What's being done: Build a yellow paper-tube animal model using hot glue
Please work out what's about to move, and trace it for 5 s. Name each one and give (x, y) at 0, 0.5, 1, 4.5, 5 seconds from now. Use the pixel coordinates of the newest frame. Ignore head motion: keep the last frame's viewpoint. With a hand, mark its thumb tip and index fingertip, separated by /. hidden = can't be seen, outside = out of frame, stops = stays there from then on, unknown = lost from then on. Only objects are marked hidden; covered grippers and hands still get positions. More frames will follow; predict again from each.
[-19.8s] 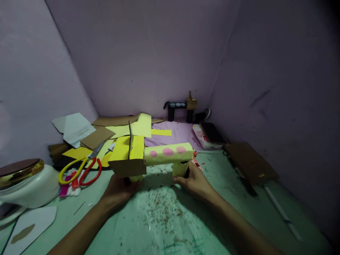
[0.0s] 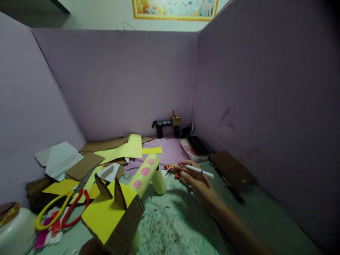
yellow paper-tube animal model: hidden (131, 196) (131, 196) (190, 182) (168, 174)
white marker with purple band: (195, 170) (207, 190) outside hidden (226, 194)
right hand: (182, 171)/(182, 164) (195, 186)/(186, 189) outside unknown

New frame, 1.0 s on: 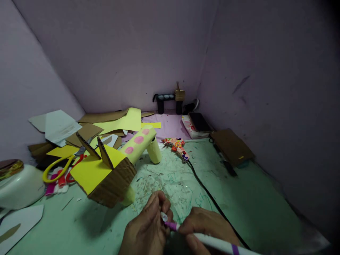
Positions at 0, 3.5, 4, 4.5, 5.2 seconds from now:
yellow paper-tube animal model: (123, 161) (184, 153) (162, 145) (153, 147) (148, 154)
white marker with purple band: (210, 242) hidden (219, 167) stops
left hand: (160, 200)/(164, 200) (158, 154)/(155, 146) (139, 160)/(136, 152) (138, 160)/(134, 147) (143, 160)/(141, 149)

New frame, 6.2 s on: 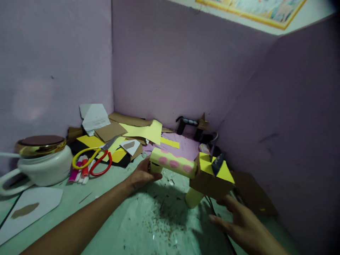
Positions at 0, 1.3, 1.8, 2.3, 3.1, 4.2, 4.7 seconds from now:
yellow paper-tube animal model: (192, 171) (188, 125) (188, 127) (189, 127) (190, 127) (192, 129) (192, 129)
right hand: (212, 216)/(208, 197) (194, 132)/(193, 131) (194, 134)/(193, 133) (194, 134)/(194, 134) (197, 133)/(197, 132) (180, 125)/(180, 122) (181, 124)/(181, 123)

